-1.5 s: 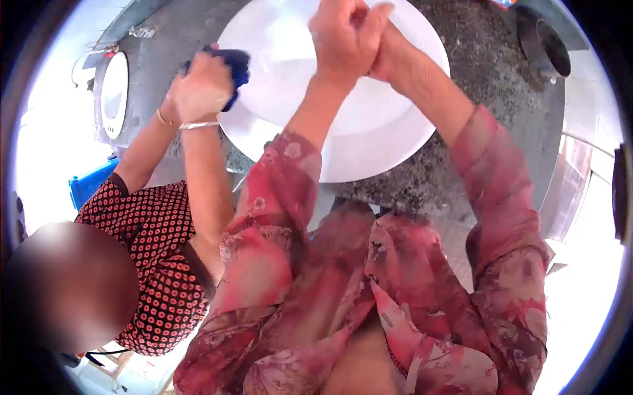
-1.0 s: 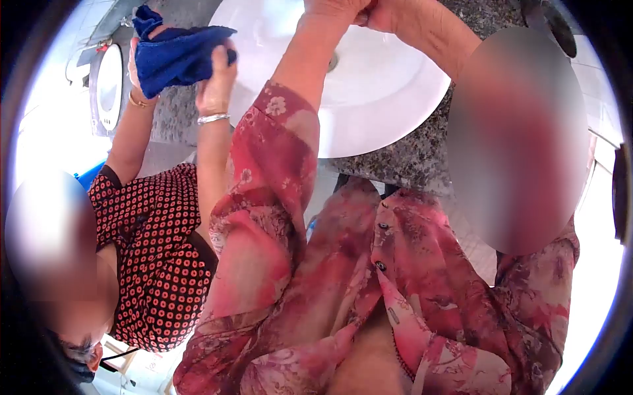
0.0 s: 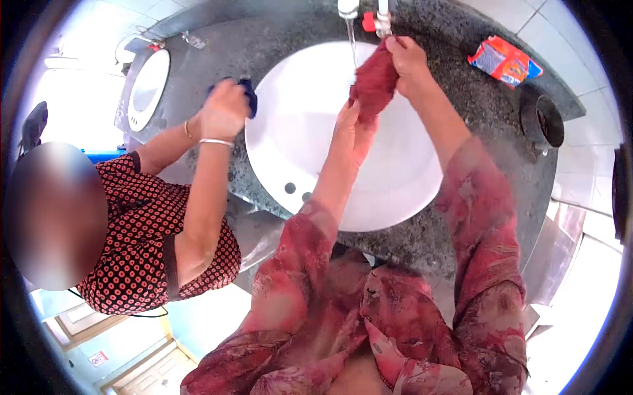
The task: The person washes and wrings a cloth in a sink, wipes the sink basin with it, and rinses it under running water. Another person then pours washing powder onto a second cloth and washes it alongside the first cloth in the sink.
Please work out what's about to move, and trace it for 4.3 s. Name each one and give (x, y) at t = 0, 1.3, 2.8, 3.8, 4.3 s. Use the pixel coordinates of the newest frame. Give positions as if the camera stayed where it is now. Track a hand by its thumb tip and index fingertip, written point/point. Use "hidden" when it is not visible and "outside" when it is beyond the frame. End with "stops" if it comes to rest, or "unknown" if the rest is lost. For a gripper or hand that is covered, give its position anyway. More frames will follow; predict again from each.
red cloth: (375, 81) (313, 75) (323, 171) (329, 169) (345, 158)
left hand: (350, 98)/(361, 93) (312, 119)/(327, 119) (329, 170)/(332, 132) (293, 135)/(312, 144) (324, 144)/(336, 126)
right hand: (383, 38)/(381, 41) (310, 41)/(310, 43) (336, 168)/(317, 130) (345, 185)/(342, 162) (362, 157)/(353, 137)

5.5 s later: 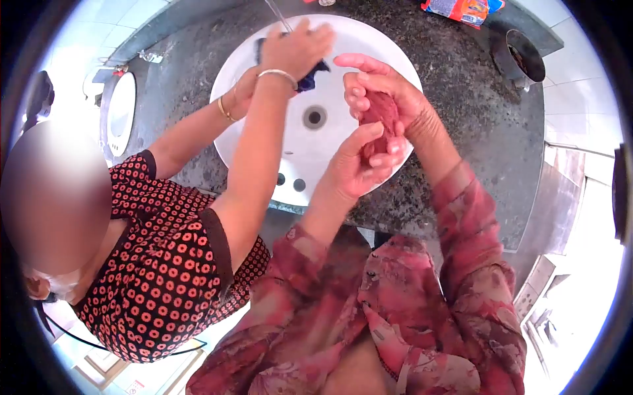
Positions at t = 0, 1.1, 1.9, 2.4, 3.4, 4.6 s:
red cloth: (379, 120) hidden (395, 139) (386, 119) hidden (398, 167)
left hand: (367, 120)/(397, 127) (377, 113)/(362, 95) (402, 134)/(406, 151) (401, 128)/(397, 130) (375, 111)/(358, 100) (405, 164)/(420, 174)
right hand: (360, 71)/(333, 63) (378, 73)/(374, 71) (398, 78)/(357, 63) (351, 70)/(336, 76) (365, 64)/(360, 61) (418, 95)/(380, 67)

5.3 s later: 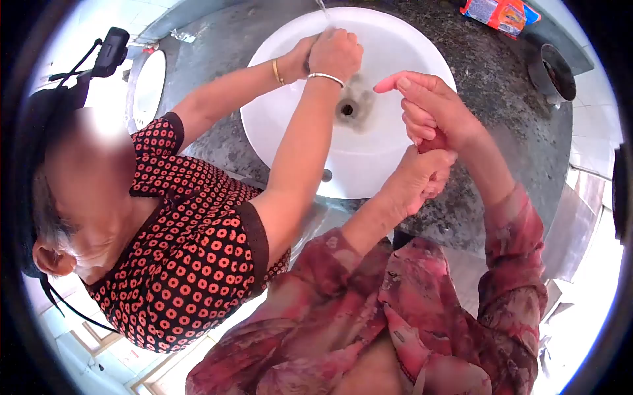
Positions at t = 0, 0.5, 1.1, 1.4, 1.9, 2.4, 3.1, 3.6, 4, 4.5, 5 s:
red cloth: (433, 144) (405, 139) (443, 151) (462, 159) (427, 140) (418, 138) (407, 136) (430, 155) (454, 166) (447, 150) (416, 141)
left hand: (452, 154)/(444, 158) (428, 163)/(415, 164) (443, 170)/(449, 185) (464, 167)/(461, 179) (449, 136)/(442, 147) (414, 136)/(412, 133) (422, 152)/(419, 151) (424, 161)/(441, 176) (456, 178)/(457, 182) (458, 168)/(450, 172) (435, 142)/(429, 149)
right hand: (403, 79)/(380, 94) (387, 99)/(384, 94) (455, 91)/(405, 68) (447, 71)/(395, 71) (394, 75)/(387, 92) (387, 82)/(382, 86) (402, 82)/(389, 89) (435, 99)/(390, 77) (457, 85)/(408, 94) (417, 84)/(394, 94) (392, 85)/(381, 94)

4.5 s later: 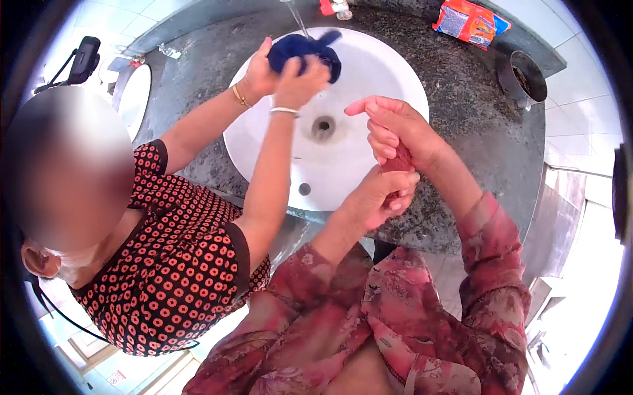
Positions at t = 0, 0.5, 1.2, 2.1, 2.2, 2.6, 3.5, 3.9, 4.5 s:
red cloth: (399, 161) (374, 155) hidden (366, 162) (367, 159) (378, 152) (419, 220) (408, 176) (369, 158)
left hand: (412, 177)/(405, 182) (394, 155)/(388, 162) (377, 142)/(369, 135) (386, 164)/(379, 159) (392, 161)/(383, 160) (402, 165)/(390, 155) (430, 200)/(436, 216) (424, 185)/(410, 190) (390, 162)/(380, 161)
right hand: (368, 103)/(349, 114) (351, 105)/(342, 113) (356, 103)/(353, 98) (355, 113)/(346, 117) (355, 112)/(346, 117) (369, 105)/(360, 111) (456, 132)/(424, 114) (390, 110)/(366, 120) (365, 107)/(351, 109)

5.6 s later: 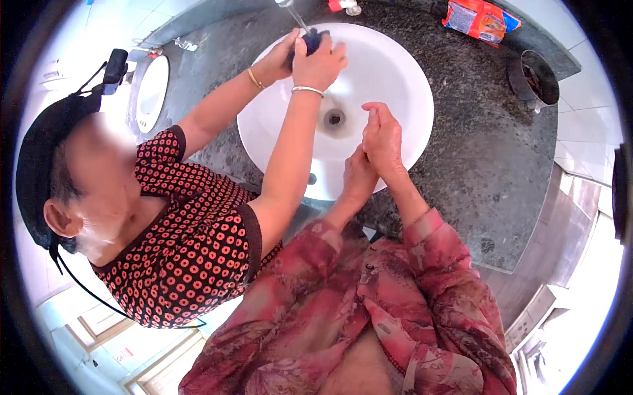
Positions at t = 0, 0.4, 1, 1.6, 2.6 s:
red cloth: (380, 163) (382, 165) (405, 183) (369, 258) (377, 260)
left hand: (380, 154)/(373, 150) (394, 169)/(383, 156) (408, 202)/(407, 192) (378, 253)/(387, 258) (396, 265)/(392, 263)
right hand: (373, 110)/(366, 108) (383, 121)/(372, 122) (420, 136)/(389, 135) (418, 197)/(367, 195) (357, 206)/(331, 213)

